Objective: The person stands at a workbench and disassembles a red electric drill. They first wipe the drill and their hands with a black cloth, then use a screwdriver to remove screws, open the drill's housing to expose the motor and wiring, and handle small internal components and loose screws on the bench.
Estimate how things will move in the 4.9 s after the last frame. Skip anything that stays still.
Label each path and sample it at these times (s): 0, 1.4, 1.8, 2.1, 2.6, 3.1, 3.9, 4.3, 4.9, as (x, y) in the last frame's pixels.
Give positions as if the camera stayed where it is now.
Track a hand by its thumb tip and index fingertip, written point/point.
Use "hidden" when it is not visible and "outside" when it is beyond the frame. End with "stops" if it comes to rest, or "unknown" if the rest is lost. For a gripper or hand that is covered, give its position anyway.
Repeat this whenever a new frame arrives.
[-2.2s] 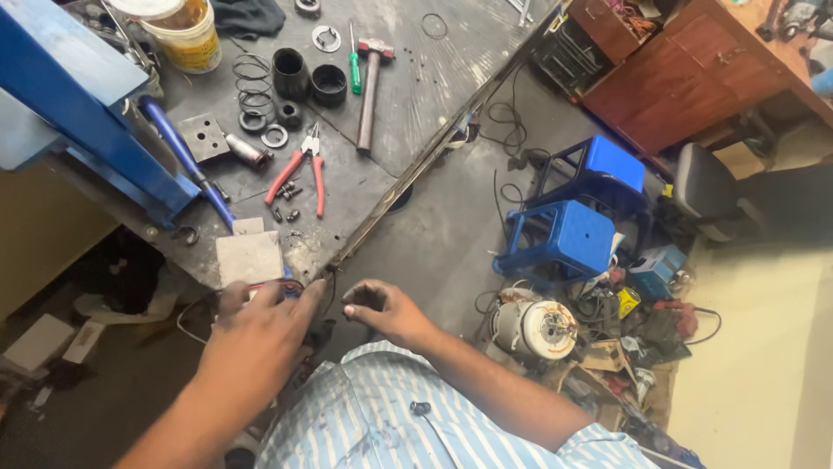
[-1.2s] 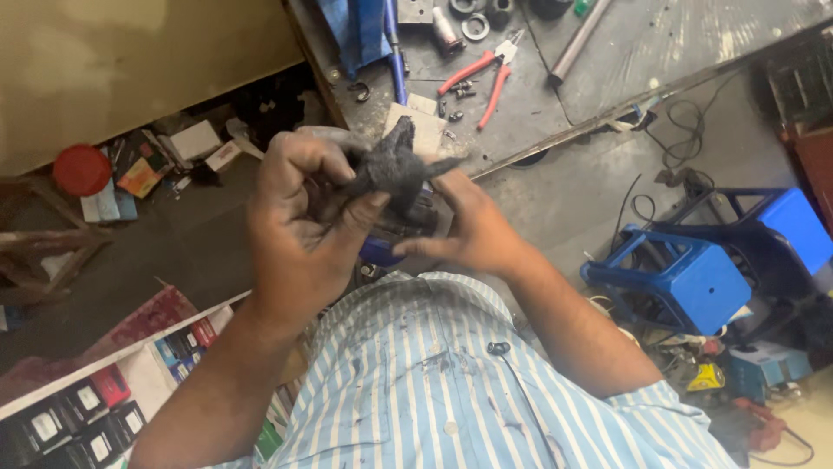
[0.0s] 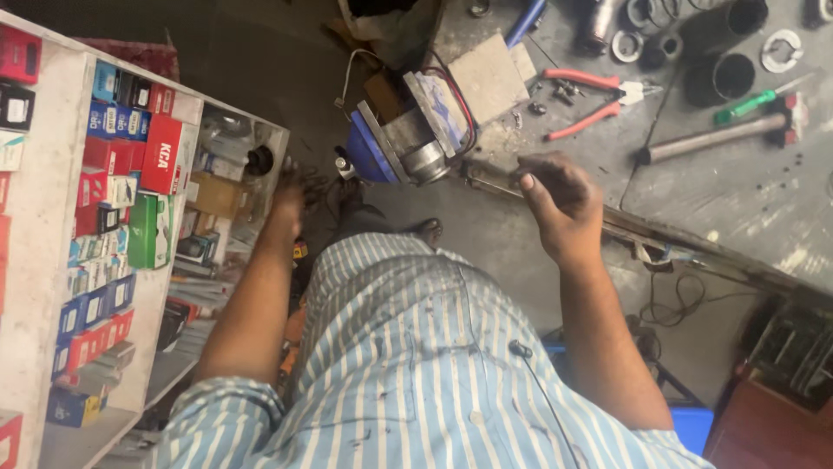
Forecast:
small black rag: hidden (290, 191) (294, 191) (320, 196) (394, 265) (397, 172) (375, 149) (392, 125) (403, 134)
left hand: (297, 147)/(306, 146) (305, 195)/(294, 185) (301, 181)/(297, 178) (314, 204)/(318, 190) (376, 260)/(381, 251) (369, 206)/(360, 175) (346, 141)/(355, 113) (385, 145)/(372, 111) (408, 139)/(394, 132)
right hand: (523, 180)/(523, 165) (453, 243)/(457, 234) (474, 252)/(482, 248) (420, 243)/(424, 233) (422, 286)/(417, 242) (418, 159)/(444, 144) (416, 144)/(474, 154) (404, 160)/(427, 171) (410, 153)/(403, 174)

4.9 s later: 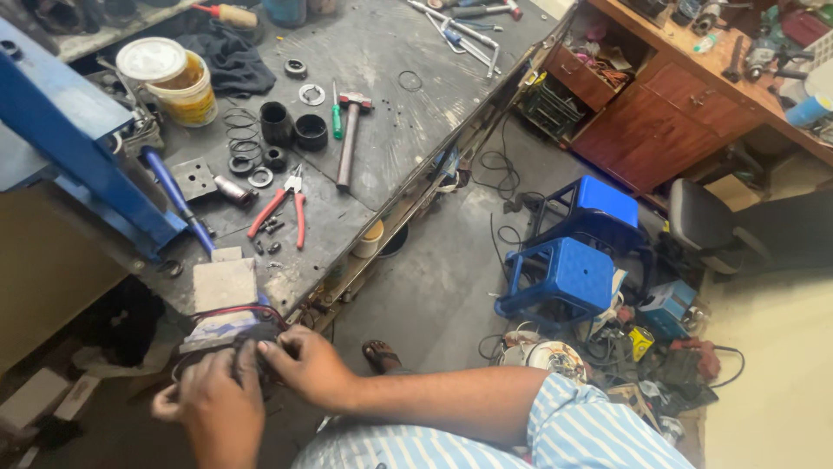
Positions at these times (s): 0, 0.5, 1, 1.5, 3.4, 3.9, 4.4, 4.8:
small black rag: (245, 352) (276, 342) (301, 340) outside outside outside (342, 311) (319, 211)
shiny metal cylindrical sleeve: hidden hidden hidden (276, 354) (260, 359) (368, 179) (318, 65) (317, 64)
left hand: (250, 349)/(241, 360) (282, 369)/(274, 347) (279, 389)/(285, 359) (204, 463)/(181, 466) outside/(276, 467) outside/(227, 463) (309, 318)/(310, 304) (326, 201)/(305, 213)
right hand: (263, 351)/(280, 363) (317, 347)/(326, 338) (342, 299)/(343, 293) (297, 338)/(290, 345) (268, 366)/(275, 374) (361, 196)/(365, 184) (316, 61)/(306, 51) (267, 65)/(251, 42)

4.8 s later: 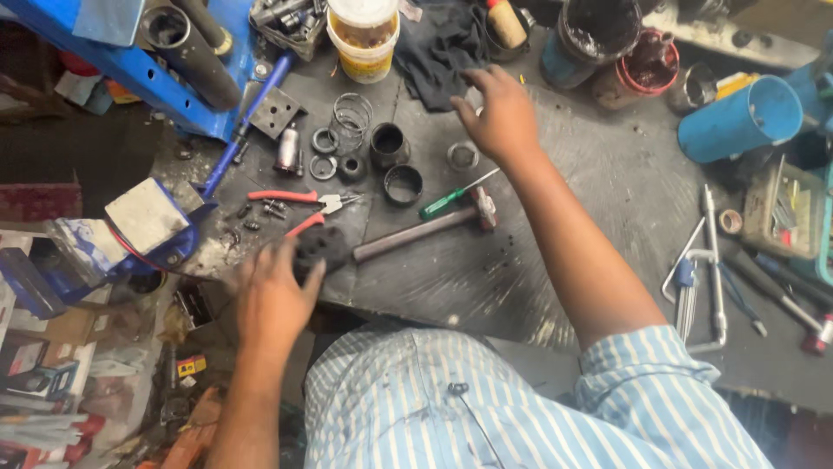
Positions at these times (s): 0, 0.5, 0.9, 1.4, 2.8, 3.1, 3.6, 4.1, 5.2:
large black cloth: (436, 50) (471, 63) (513, 363) outside (521, 336) (526, 300) (472, 231) (491, 248) (435, 187)
red-headed hammer: (424, 229) (424, 229) (424, 229) (424, 229) (424, 229) (413, 235) (606, 189) (633, 229) (654, 237)
green-handled screwdriver: (453, 197) (453, 197) (453, 197) (453, 197) (453, 197) (453, 197) (453, 197) (453, 197) (417, 170)
flat silver notched washer: (462, 155) (462, 155) (462, 155) (462, 155) (462, 155) (462, 155) (462, 155) (462, 155) (439, 144)
left hand: (312, 259)/(294, 243) (423, 214)/(375, 143) (502, 358)/(527, 358) outside (529, 368)/(541, 347) (563, 343)/(548, 299) (497, 259)/(488, 237) (523, 282)/(498, 256) (481, 210)/(460, 192)
right hand: (449, 100)/(462, 66) (533, 3)/(537, 19) (606, 294)/(632, 288) (597, 448)/(569, 424) (513, 254)/(510, 233) (467, 227)/(449, 212) (612, 236)/(627, 213) (637, 285)/(658, 268) (641, 262)/(643, 251)

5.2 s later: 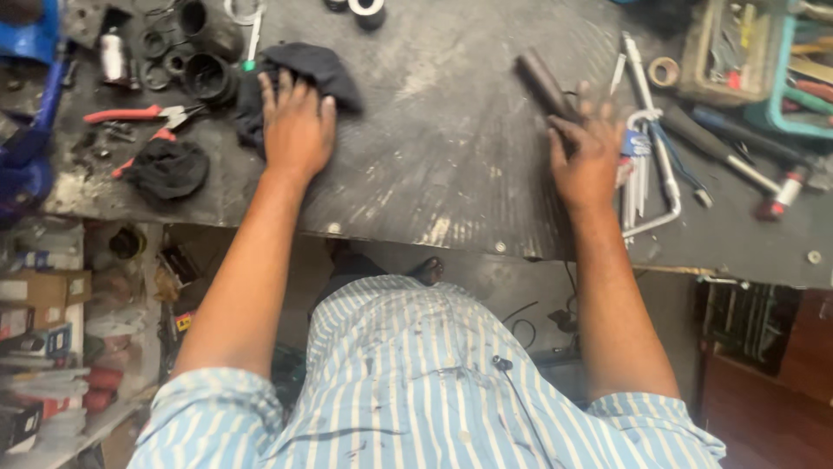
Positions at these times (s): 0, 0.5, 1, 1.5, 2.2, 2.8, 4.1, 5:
large black cloth: (302, 81) (428, 175) (512, 212) (616, 349) (718, 341) (681, 244) (766, 210) (766, 210)
red-headed hammer: (557, 99) (556, 126) stops
green-handled screwdriver: (251, 55) (238, 75) stops
left hand: (345, 96)/(325, 80) (446, 219)/(465, 193) (529, 204)/(510, 201) (644, 336)/(641, 361) (728, 402)/(771, 385) (719, 253)/(717, 233) (720, 221)/(726, 193) (811, 223)/(787, 212)
right hand: (545, 132)/(545, 119) (553, 202)/(491, 184) (534, 257)/(474, 221) (656, 349)/(630, 300) (802, 337)/(753, 306) (796, 344)/(708, 288) outside unknown

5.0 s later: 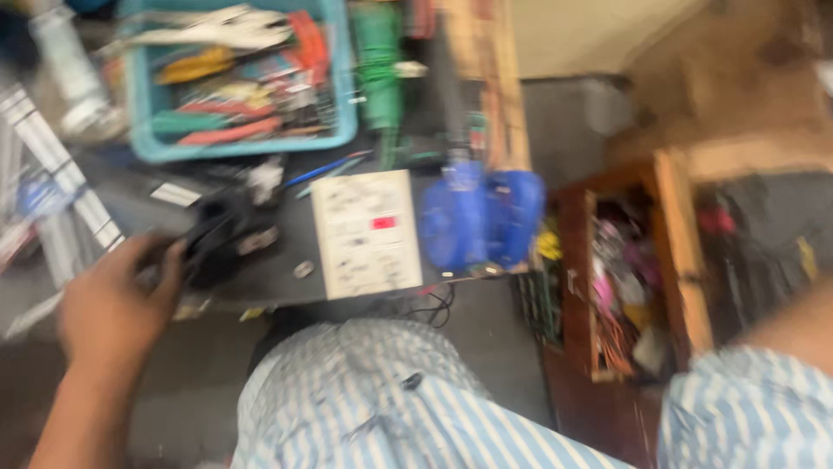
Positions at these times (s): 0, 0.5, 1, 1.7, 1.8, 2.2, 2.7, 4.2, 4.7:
left hand: (178, 253)/(166, 245) (70, 322)/(61, 319) outside outside outside outside outside outside outside

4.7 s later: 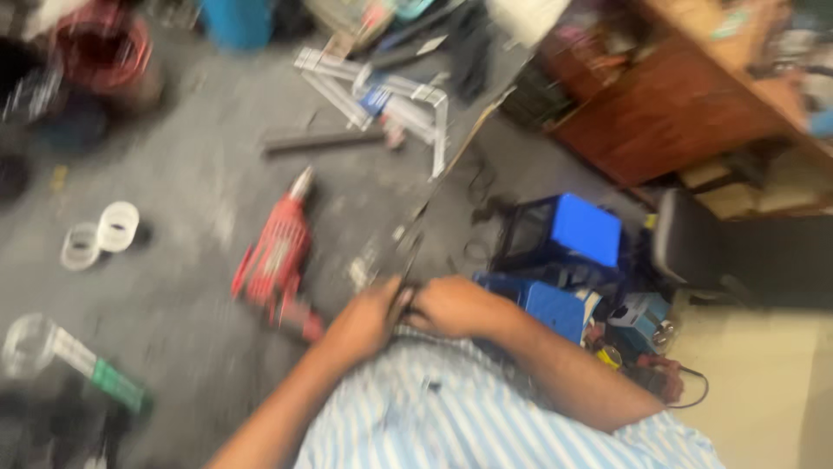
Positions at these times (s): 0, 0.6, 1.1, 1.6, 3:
red electric drill: (276, 254) (276, 254) (276, 254) (276, 254) (260, 267)
left hand: (408, 298)/(404, 296) (411, 313)/(406, 317) (402, 298)/(404, 300) (407, 288)/(395, 284) (305, 285)/(262, 285)
right hand: (412, 323)/(413, 311) (433, 303)/(439, 292) (435, 292)/(443, 279) (435, 315)/(436, 304) outside

